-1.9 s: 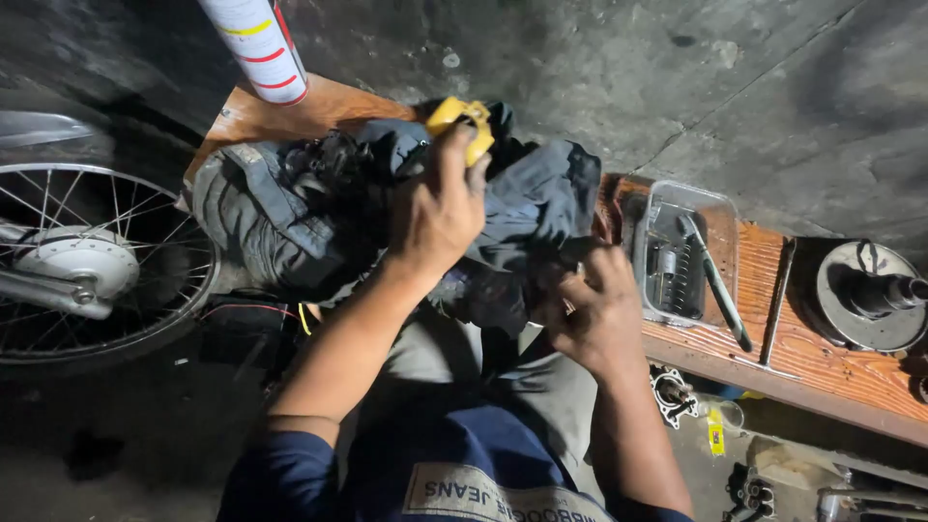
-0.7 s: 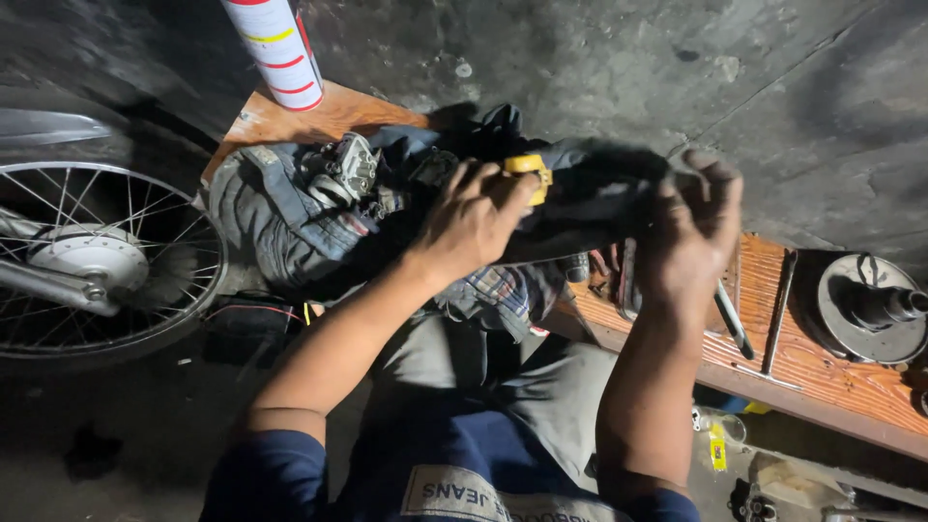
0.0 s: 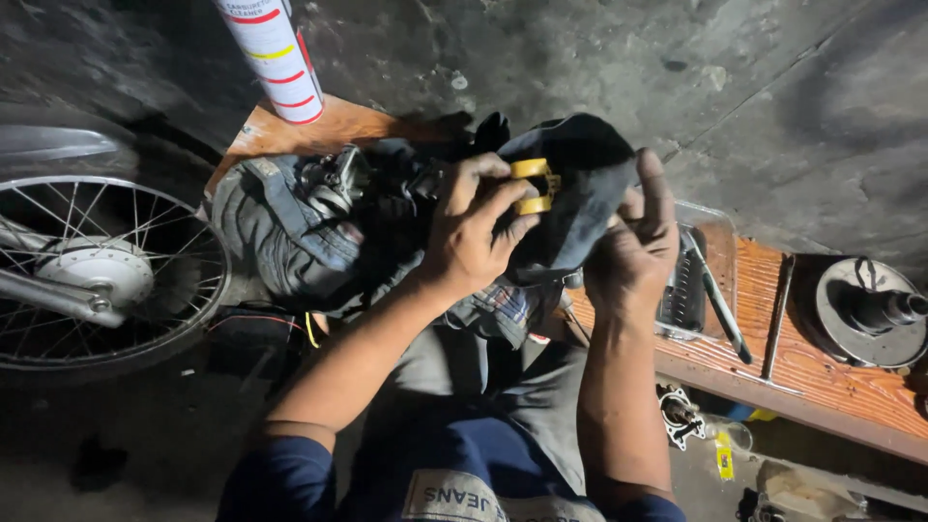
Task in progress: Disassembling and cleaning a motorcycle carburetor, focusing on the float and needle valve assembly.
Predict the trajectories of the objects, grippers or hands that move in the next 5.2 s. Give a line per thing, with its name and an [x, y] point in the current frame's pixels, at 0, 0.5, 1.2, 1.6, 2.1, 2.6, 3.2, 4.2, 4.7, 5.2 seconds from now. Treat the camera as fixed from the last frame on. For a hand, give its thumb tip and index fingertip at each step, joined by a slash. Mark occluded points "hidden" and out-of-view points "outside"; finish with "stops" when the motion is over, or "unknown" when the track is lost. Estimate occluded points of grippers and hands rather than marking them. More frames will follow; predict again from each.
yellow carburetor float: [534, 186] [539, 166] [585, 171] [592, 176] [550, 186] hidden hidden [557, 189] [565, 202] [559, 200]
dark blue-grey rag: [573, 196] [555, 201] [544, 211] [542, 217] [536, 213] [536, 215] [540, 216] [540, 225] stops
left hand: [539, 215]/[533, 190] [532, 203]/[551, 194] [502, 198]/[504, 185] [511, 171]/[493, 181] [500, 172]/[504, 165] [528, 206]/[529, 182] [557, 210]/[548, 202] [555, 208]/[543, 216] [553, 214]/[544, 221] [563, 219]/[544, 231]
right hand: [607, 218]/[653, 164] [556, 208]/[594, 178] [594, 197]/[619, 163] [598, 201]/[629, 161] [558, 221]/[618, 168] [547, 223]/[581, 188] [560, 209]/[586, 181] [556, 224]/[583, 184] [596, 189]/[599, 187] [577, 212]/[592, 200]

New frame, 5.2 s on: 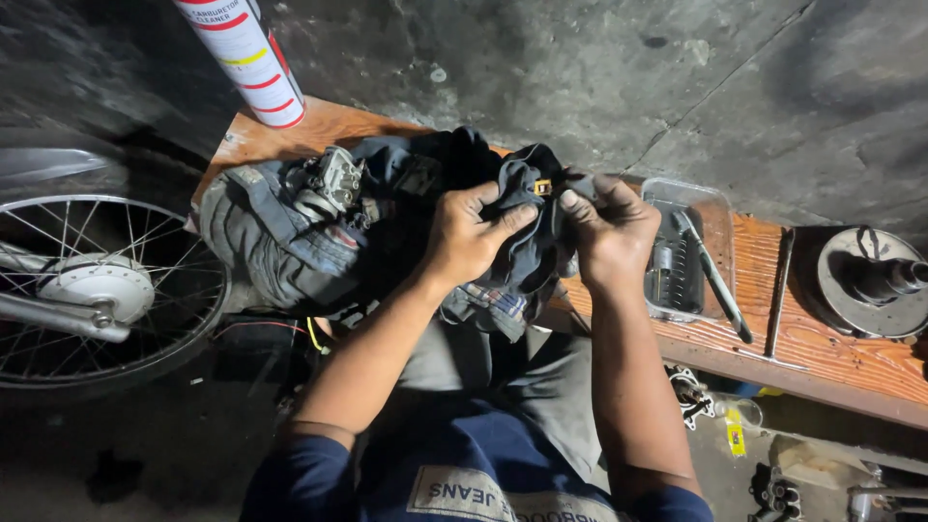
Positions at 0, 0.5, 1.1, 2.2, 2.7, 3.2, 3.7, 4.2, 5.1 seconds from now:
yellow carburetor float: [542, 187] [534, 184] [540, 191] [536, 180] [528, 178] [536, 175] [531, 186] [535, 199] [542, 210]
left hand: [546, 206]/[528, 220] [537, 204]/[512, 224] [521, 201]/[524, 197] [515, 198]/[517, 197] [511, 183]/[516, 182] [520, 195]/[516, 185] [508, 194]/[514, 185] [516, 202]/[517, 193] [530, 216]/[512, 197]
right hand: [562, 198]/[577, 186] [534, 213]/[560, 180] [576, 196]/[588, 174] [537, 204]/[564, 176] [569, 181]/[576, 178] [543, 200]/[565, 163] [593, 169]/[580, 166] [545, 207]/[570, 179] [554, 202]/[577, 163]

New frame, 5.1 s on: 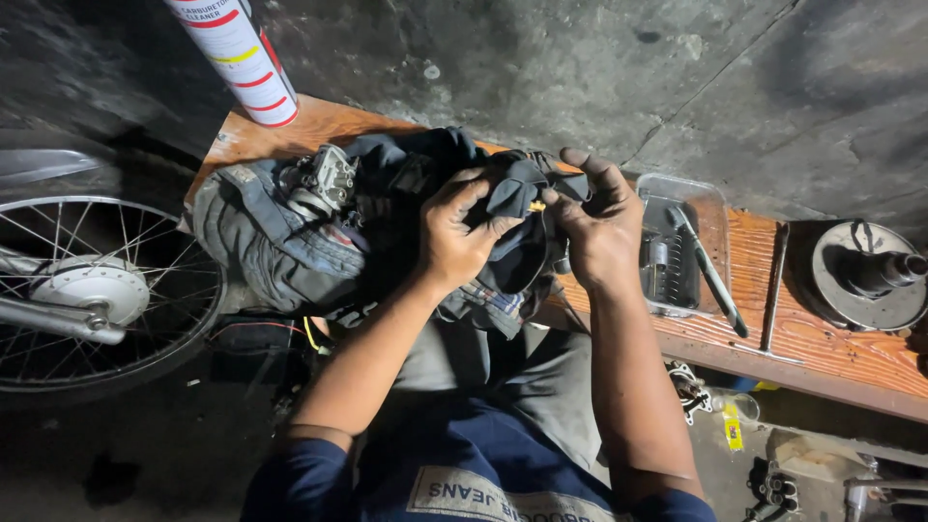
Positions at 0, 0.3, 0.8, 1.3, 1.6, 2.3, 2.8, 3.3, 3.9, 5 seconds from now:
yellow carburetor float: [536, 206] [541, 203] [546, 209] [533, 178] [528, 173] [522, 177] [536, 180] [528, 175] [538, 180] [536, 184]
left hand: [525, 213]/[507, 194] [521, 214]/[507, 190] [535, 216]/[510, 200] [511, 177]/[485, 188] [487, 169]/[489, 171] [482, 176]/[486, 165] [517, 178]/[519, 156] [490, 163]/[491, 156] [515, 175]/[515, 179] [519, 169]/[515, 163]
right hand: [549, 198]/[572, 158] [574, 174]/[587, 153] [551, 186]/[560, 178] [536, 206]/[561, 165] [540, 193]/[561, 182] [528, 196]/[554, 189] [522, 195]/[556, 172] [531, 193]/[565, 170] [525, 199]/[560, 177] [527, 208]/[564, 175]

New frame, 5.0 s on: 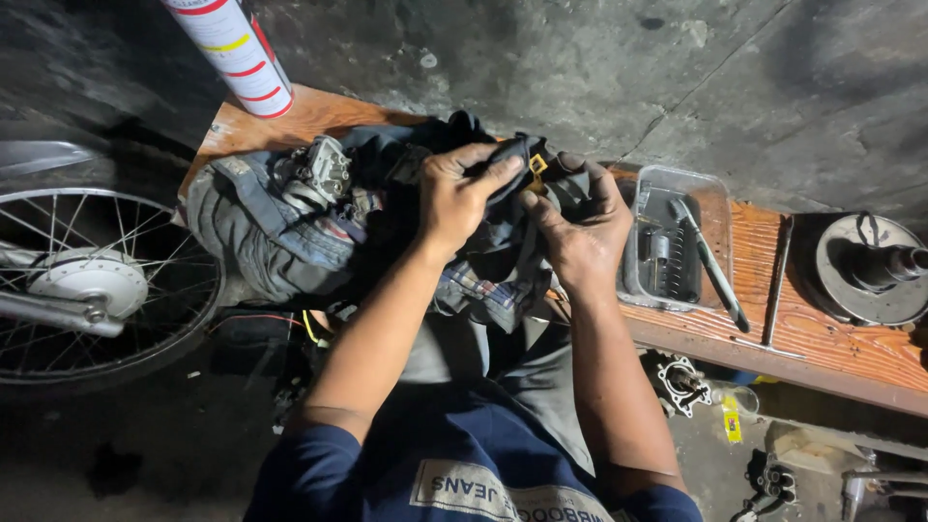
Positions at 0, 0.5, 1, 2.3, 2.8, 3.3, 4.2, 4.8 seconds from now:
yellow carburetor float: [536, 174] [519, 172] [531, 172] [517, 168] [521, 162] [495, 185] [506, 201] [496, 198]
dark blue-grey rag: [513, 210] [507, 203] [515, 205] [504, 198] [516, 189] [529, 190] [505, 238] [528, 209]
left hand: [519, 159]/[515, 152] [475, 124]/[485, 137] [535, 170]/[523, 149] [493, 143]/[492, 126] [521, 212]/[511, 144] [500, 218]/[493, 155] [504, 216]/[510, 171] [485, 170]/[500, 185]
right hand: [527, 198]/[565, 165] [527, 200]/[565, 161] [525, 200]/[563, 160] [523, 200]/[563, 158] [532, 193]/[573, 153] [577, 184]/[578, 165] [532, 200]/[518, 175] [586, 176]/[550, 181]

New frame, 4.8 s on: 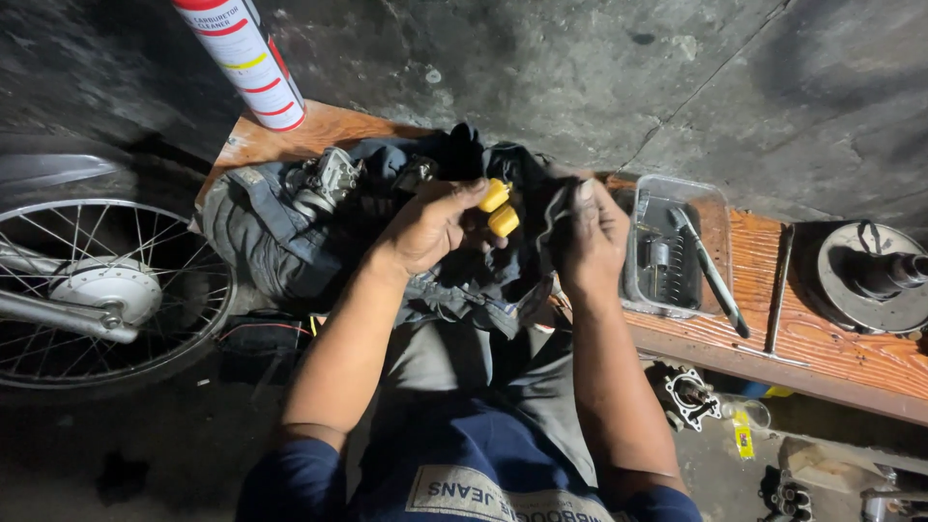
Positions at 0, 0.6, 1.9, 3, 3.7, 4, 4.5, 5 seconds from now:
yellow carburetor float: [497, 207] [497, 209] [482, 207] [538, 228] [499, 209] [503, 217] [511, 227] [516, 239]
dark blue-grey rag: [528, 218] [498, 255] [533, 218] [579, 208] [497, 185] [495, 185] [501, 189] [502, 194]
left hand: [486, 180]/[502, 195] [480, 169]/[498, 202] [479, 208]/[482, 179] [549, 254]/[540, 212] [505, 221]/[499, 209] [516, 220]/[505, 218] [529, 239]/[511, 226] [525, 254]/[511, 238]
right hand: [583, 185]/[550, 191] [522, 234]/[501, 204] [614, 186]/[584, 172] [619, 235]/[613, 225] [518, 245]/[502, 213] [516, 252]/[503, 242] [523, 255]/[508, 243] [527, 251]/[514, 229]

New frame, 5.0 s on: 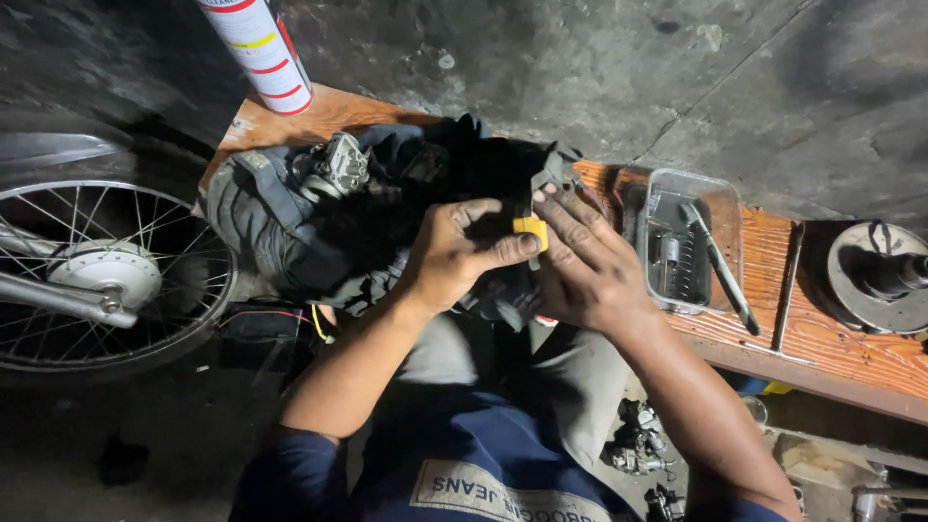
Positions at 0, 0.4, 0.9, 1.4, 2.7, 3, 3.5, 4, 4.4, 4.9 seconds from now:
yellow carburetor float: [531, 232] [524, 237] [526, 233] [509, 222] [548, 241] [540, 235] [543, 243] [531, 229] [482, 229] [453, 235]
dark blue-grey rag: [519, 186] [509, 195] [520, 190] [522, 209] [507, 194] [511, 188] [509, 193] [502, 191] [533, 227] [553, 210]
left hand: [541, 247]/[525, 230] [540, 243]/[519, 233] [534, 246]/[516, 233] [513, 225]/[504, 210] [538, 263]/[546, 257] [534, 257]/[547, 242] [523, 270]/[544, 255] [534, 258]/[534, 231] [500, 256]/[468, 204] [456, 247]/[464, 210]
right hand: [543, 245]/[530, 222] [541, 270]/[532, 268] [532, 263]/[522, 244] [567, 257]/[562, 256] [515, 279]/[518, 253] [532, 260]/[519, 245] [520, 274]/[525, 248] [535, 269]/[540, 255] [583, 211]/[578, 221] [627, 195]/[642, 187]

